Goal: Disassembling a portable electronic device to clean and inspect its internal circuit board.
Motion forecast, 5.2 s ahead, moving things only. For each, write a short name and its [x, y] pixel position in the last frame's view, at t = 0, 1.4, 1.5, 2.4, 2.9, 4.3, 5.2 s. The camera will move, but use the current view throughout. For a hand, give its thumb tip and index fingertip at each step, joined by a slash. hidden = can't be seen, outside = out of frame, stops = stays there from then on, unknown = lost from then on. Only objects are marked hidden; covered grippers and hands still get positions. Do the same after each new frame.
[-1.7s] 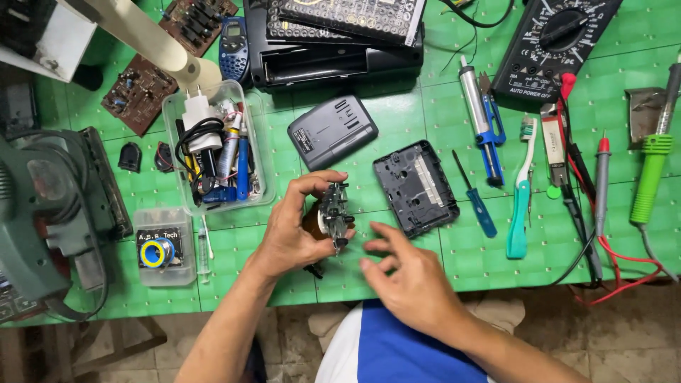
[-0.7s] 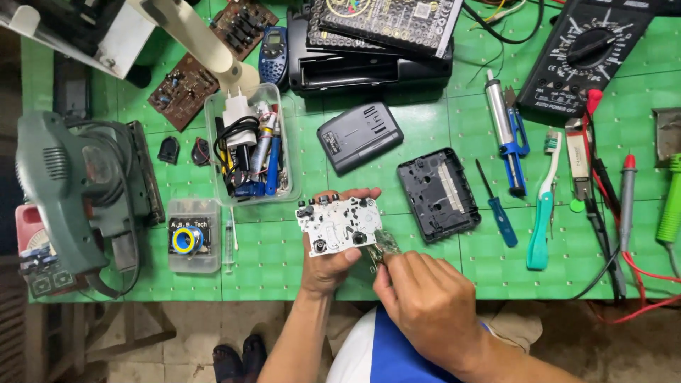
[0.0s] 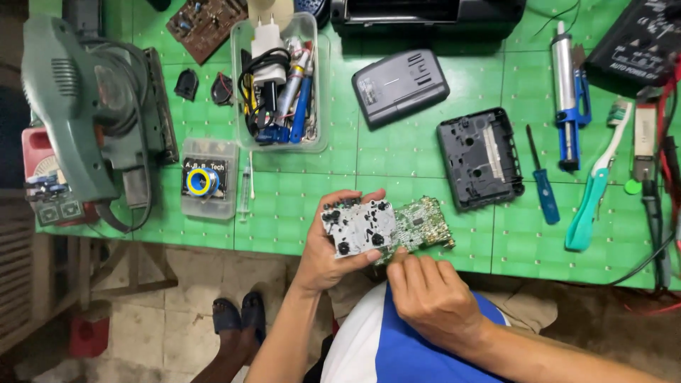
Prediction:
cassette mechanism with attached green circuit board: [383, 228] [390, 223] [390, 224] [359, 234] [355, 236] [394, 226] [396, 210]
left hand: [377, 255]/[359, 201] [365, 264]/[358, 206] [363, 265]/[359, 206] [381, 259]/[364, 207] [381, 261]/[365, 207] [389, 252]/[372, 202] [393, 234]/[374, 182]
right hand: [399, 251]/[408, 274] [353, 257]/[352, 249] [350, 256]/[357, 250] [370, 220]/[343, 210] [367, 231]/[353, 220] [583, 227]/[592, 232] [581, 192]/[618, 181]

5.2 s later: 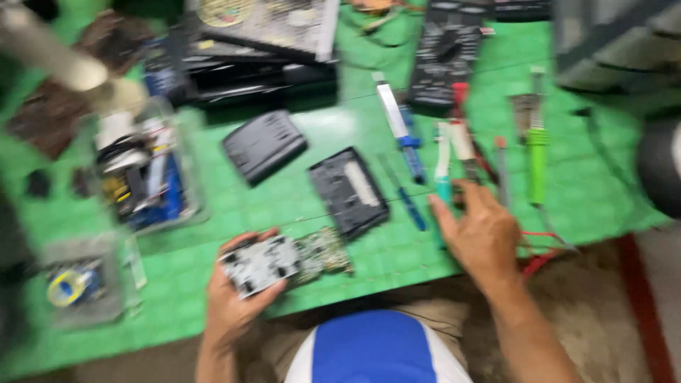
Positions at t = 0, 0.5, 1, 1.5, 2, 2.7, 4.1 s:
cassette mechanism with attached green circuit board: [283, 261] [277, 264] [270, 262] [270, 264] [270, 265] [275, 265] [268, 267]
teal and white toothbrush: [443, 177] [410, 192] [296, 230] [293, 242] [296, 246] [303, 231] [285, 244]
right hand: [434, 200]/[455, 185] [427, 217]/[417, 184] [321, 229]/[282, 218] [318, 231]/[280, 235] [313, 240]/[282, 240] [313, 231]/[286, 221] [308, 250]/[283, 237]

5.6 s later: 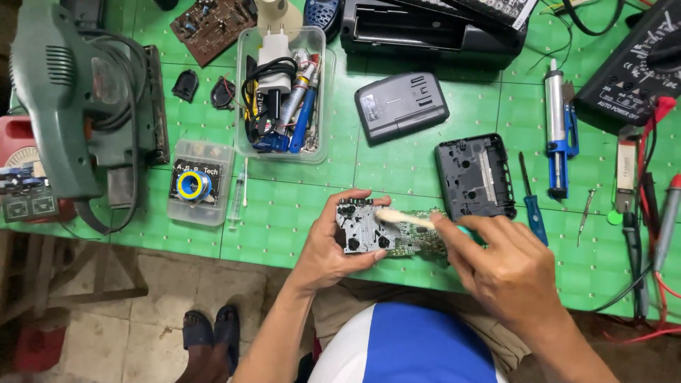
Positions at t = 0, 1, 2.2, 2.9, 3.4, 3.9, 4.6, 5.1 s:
cassette mechanism with attached green circuit board: [385, 230] [379, 231] [395, 231] [394, 230] [394, 230] [385, 228] [364, 221] [367, 221]
teal and white toothbrush: [447, 228] [428, 221] [615, 230] [615, 218] [596, 237] stops
thin metal pick tool: [585, 216] [585, 216] [585, 216] [585, 216] [580, 199] [437, 216] [378, 211] [379, 211]
left hand: [385, 254]/[371, 197] [384, 255]/[373, 200] [389, 256]/[369, 193] [386, 251]/[342, 168] [388, 252]/[339, 169] [385, 248]/[346, 168] [383, 253]/[356, 174] [386, 255]/[364, 186]
right hand: [451, 235]/[434, 217] [433, 230]/[419, 212] [593, 234]/[616, 227] [579, 225]/[596, 218] [583, 211]/[591, 212] [431, 229]/[431, 217] [380, 210]/[375, 206] [380, 209]/[373, 207]

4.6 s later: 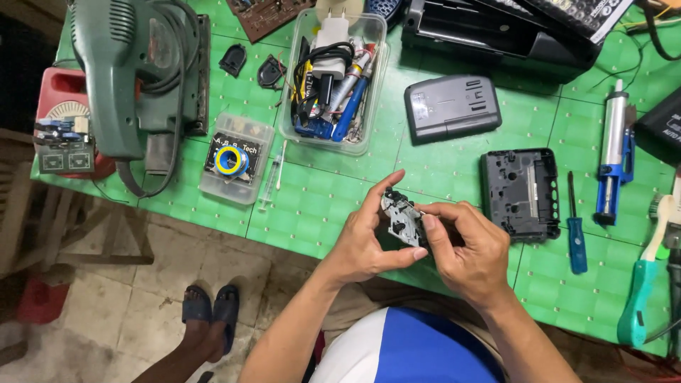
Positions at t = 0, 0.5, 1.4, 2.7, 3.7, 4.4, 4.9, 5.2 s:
cassette mechanism with attached green circuit board: [404, 220] [406, 221] [422, 231] [432, 235] [434, 234] [435, 235] [437, 231] [446, 227]
thin metal pick tool: [421, 212] [421, 212] [473, 219] [595, 247] stops
small green-capped screwdriver: hidden hidden hidden hidden hidden hidden [678, 245] outside
left hand: [421, 255]/[402, 171] [423, 257]/[407, 184] [421, 260]/[401, 181] [423, 251]/[402, 180] [424, 251]/[403, 178] [428, 255]/[405, 180] [433, 250]/[405, 173] [444, 241]/[414, 176]
right hand: [426, 211]/[420, 207] [425, 210]/[418, 207] [488, 227]/[482, 221] [644, 259]/[653, 259] [634, 242]/[657, 247] [633, 249]/[644, 256] [649, 270]/[655, 284] [670, 288]/[678, 260]

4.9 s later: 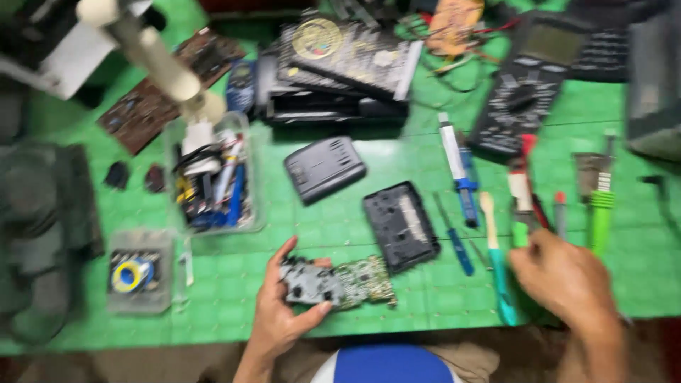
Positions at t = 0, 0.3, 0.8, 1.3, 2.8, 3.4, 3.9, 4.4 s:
cassette mechanism with attached green circuit board: [334, 284] [336, 280] [324, 274] [314, 268] stops
small green-capped screwdriver: [520, 232] [539, 247] [349, 259] [324, 253] [316, 257] stops
left hand: [332, 305]/[295, 239] [332, 296]/[301, 240] [332, 286]/[303, 236] [334, 288]/[305, 236] [336, 294]/[305, 233] stops
right hand: [518, 253]/[531, 261] [533, 266]/[532, 240] [361, 267]/[357, 258] [329, 253]/[329, 257] [318, 257]/[315, 260] [321, 253]/[320, 257] [319, 254]/[315, 260] [318, 253]/[314, 256]

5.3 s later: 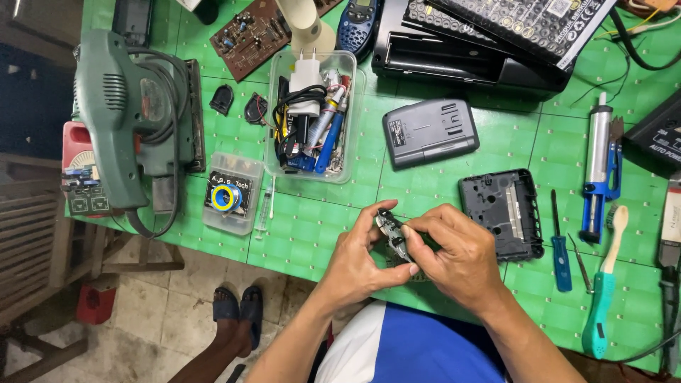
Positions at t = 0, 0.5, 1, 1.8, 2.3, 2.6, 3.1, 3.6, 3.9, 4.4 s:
cassette mechanism with attached green circuit board: [395, 237] [394, 237] [395, 238] [401, 239] [399, 241] [398, 240] [399, 240] [409, 248] [404, 248] [402, 248]
small green-capped screwdriver: [402, 224] [403, 226] [404, 225] [416, 233] [415, 234] [413, 235] [414, 235] [418, 221] [405, 218] [398, 219]
right hand: [407, 226]/[403, 230] [407, 227]/[404, 232] [409, 228]/[404, 230] [422, 235]/[420, 236] [421, 240]/[419, 237] [419, 240]/[417, 239] [420, 238]/[418, 240] [430, 222]/[421, 222] [418, 214]/[404, 215] [407, 218]/[397, 221]

